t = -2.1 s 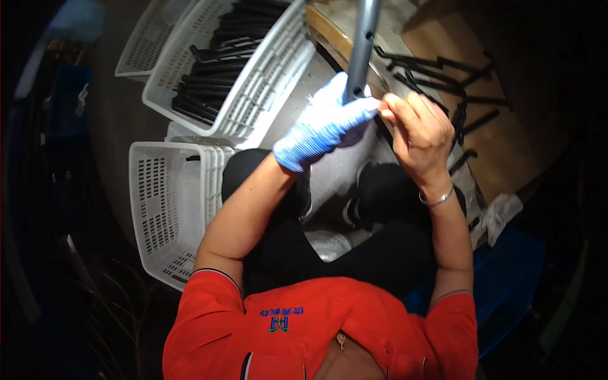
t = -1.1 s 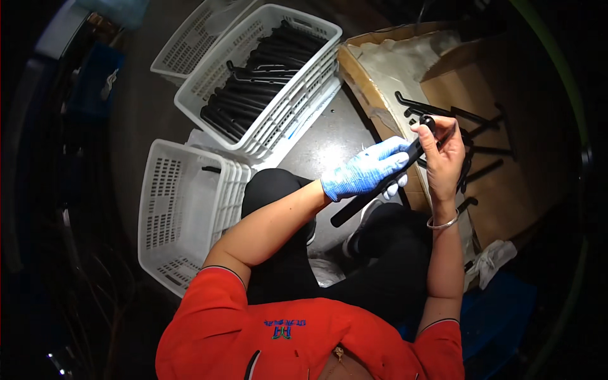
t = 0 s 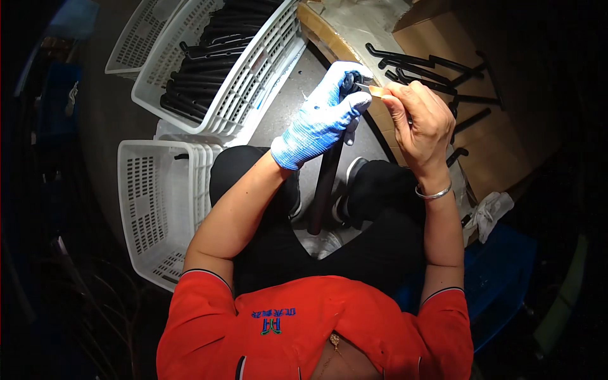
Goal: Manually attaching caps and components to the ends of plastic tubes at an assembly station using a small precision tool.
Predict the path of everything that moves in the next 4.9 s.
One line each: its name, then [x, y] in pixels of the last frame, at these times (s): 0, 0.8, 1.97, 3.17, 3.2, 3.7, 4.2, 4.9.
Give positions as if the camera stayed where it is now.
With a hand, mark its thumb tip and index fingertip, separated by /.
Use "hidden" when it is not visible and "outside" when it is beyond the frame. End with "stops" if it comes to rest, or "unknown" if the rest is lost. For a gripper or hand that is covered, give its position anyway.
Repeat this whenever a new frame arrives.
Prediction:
black bent plastic tube: [331, 160] [322, 157] [348, 90] [346, 83] [346, 83] [337, 79] [329, 66] [288, 84]
small red craft knife: [376, 91] [375, 93] [375, 92] [376, 90] [376, 90] [398, 87] [412, 103] [366, 105]
left hand: [367, 94]/[365, 77] [370, 93]/[360, 92] [369, 97]/[367, 85] [367, 91]/[358, 79] [367, 91]/[358, 79] [358, 107]/[349, 51] [358, 107]/[357, 54] [273, 86]/[272, 75]
right hand: [386, 94]/[392, 87] [381, 101]/[391, 90] [382, 98]/[387, 91] [385, 96]/[389, 90] [385, 96]/[389, 90] [371, 98]/[377, 79] [375, 101]/[381, 93] [324, 111]/[320, 81]

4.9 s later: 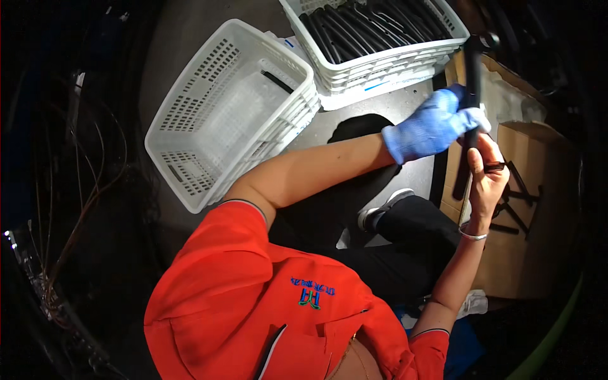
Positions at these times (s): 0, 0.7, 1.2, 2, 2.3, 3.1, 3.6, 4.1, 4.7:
black bent plastic tube: [472, 114] [252, 86] hidden hidden hidden hidden hidden hidden hidden
small red craft knife: [494, 167] hidden hidden [481, 207] [518, 205] [500, 190] [491, 183] [470, 193] [464, 186]
black bent plastic tube: hidden hidden hidden [487, 196] [493, 160] [469, 147] [473, 141] [484, 134] [486, 137]
black bent plastic tube: [536, 214] [536, 214] [536, 214] [536, 214] [536, 214] [513, 204] [494, 166] [477, 177] [493, 201]
left hand: [480, 113]/[480, 105] [263, 93]/[269, 92] [250, 84]/[255, 87] [474, 200]/[467, 192] [467, 179]/[463, 176] [463, 168]/[448, 161] [465, 162]/[450, 152] [470, 158]/[462, 149] [470, 162]/[464, 152]
right hand: [470, 148]/[478, 127] [492, 155]/[487, 150] [480, 178]/[486, 177] [484, 204]/[491, 190] [524, 206]/[525, 198] [509, 222]/[515, 218] [490, 183]/[494, 177] [467, 197]/[471, 192] [462, 189]/[465, 187]

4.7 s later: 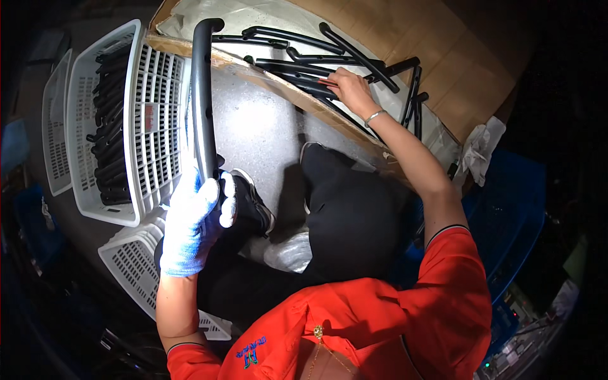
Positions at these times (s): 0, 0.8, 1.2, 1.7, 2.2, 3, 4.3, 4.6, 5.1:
small red craft knife: [328, 83] [320, 87] [330, 87] hidden hidden [198, 94] [185, 175] [192, 174] [195, 172]
black bent plastic tube: [202, 106] [219, 108] [213, 103] [200, 120] [165, 112] [153, 107] [120, 133] [128, 132] [155, 100]
left hand: [216, 183]/[217, 159] [225, 182]/[226, 163] [218, 171]/[223, 153] [218, 188]/[220, 162] [246, 236]/[250, 175] [159, 174]/[197, 165] [175, 201]/[177, 162] [182, 195]/[183, 177] [215, 192]/[209, 155]
right hand: [330, 87]/[330, 82] [321, 97]/[324, 92] [336, 99]/[338, 95] [525, 234]/[530, 228] [395, 99]/[371, 69] [167, 131]/[173, 108] [203, 175]/[186, 163] [209, 174]/[195, 159] [211, 173]/[193, 160]

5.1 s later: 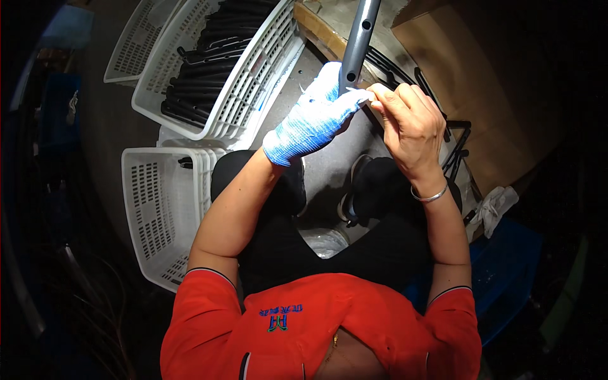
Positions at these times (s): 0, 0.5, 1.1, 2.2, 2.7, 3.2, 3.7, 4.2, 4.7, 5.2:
small red craft knife: [369, 95] [391, 83] [415, 71] [400, 71] [371, 82] [370, 85] [367, 81] [433, 80] [463, 82] [443, 85]
black bent plastic tube: [358, 44] [357, 45] [374, 55] [367, 50] [354, 47] [355, 46] [349, 43] [384, 60] [412, 81] [416, 91]
left hand: [349, 123]/[371, 95] [352, 120]/[367, 96] [350, 71]/[374, 98] [368, 88]/[365, 83] [364, 86]/[358, 82] [364, 85]/[358, 85] [362, 80]/[356, 83] [351, 83]/[367, 117] [373, 101]/[377, 127] [378, 109]/[380, 129]

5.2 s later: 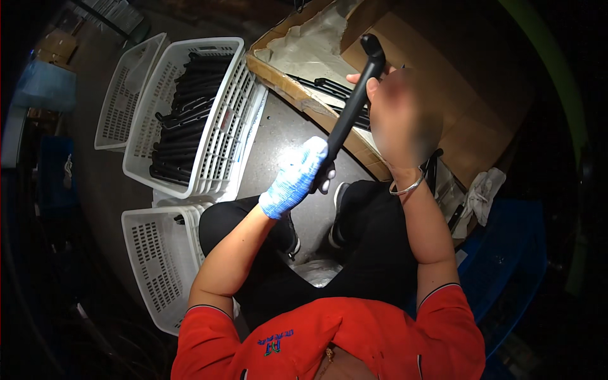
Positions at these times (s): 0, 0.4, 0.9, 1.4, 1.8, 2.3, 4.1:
small red craft knife: [370, 100] [352, 110] [321, 114] [309, 126] stops
black bent plastic tube: [349, 114] [308, 164] [292, 192] [288, 193] [287, 194] [283, 197] [290, 128]
left hand: [318, 142]/[329, 158] [319, 133]/[307, 100] [301, 137]/[303, 114] [306, 131]/[303, 112] [304, 129]/[301, 122] [305, 128]/[301, 125] [304, 131]/[303, 114]
right hand: [367, 80]/[365, 62] [317, 117]/[322, 87] [325, 112]/[317, 108] [316, 129]/[317, 119] stops

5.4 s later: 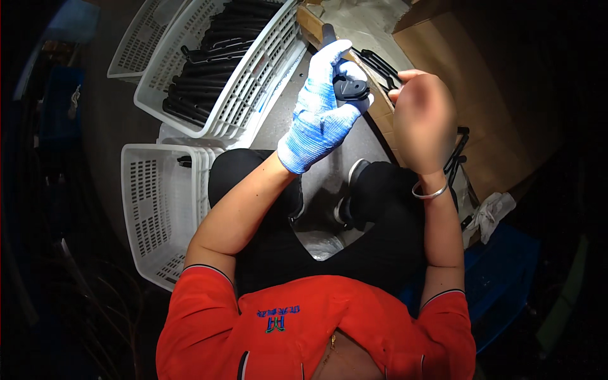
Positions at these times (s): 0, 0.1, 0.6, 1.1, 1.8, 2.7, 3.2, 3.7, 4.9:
small red craft knife: hidden hidden hidden hidden hidden [414, 74] [370, 77] [369, 78] [391, 81]
black bent plastic tube: [340, 68] [339, 73] [349, 82] [195, 86] hidden hidden hidden hidden hidden
black bent plastic tube: hidden hidden hidden hidden [401, 64] [381, 58] [346, 40] [352, 42] [371, 60]
left hand: [365, 101]/[344, 49] [358, 103]/[343, 50] [344, 64]/[342, 58] [176, 71]/[168, 77] [211, 77]/[201, 73] [386, 97]/[387, 97] [361, 79]/[357, 73] [368, 81]/[360, 79] [335, 62]/[372, 89]
right hand: [394, 87]/[397, 77] [391, 82]/[393, 65] [364, 101]/[361, 86] [459, 69]/[448, 62] [415, 86]/[419, 79] [381, 77]/[372, 70] [381, 83]/[377, 69] [380, 88]/[382, 72] [361, 83]/[360, 71]

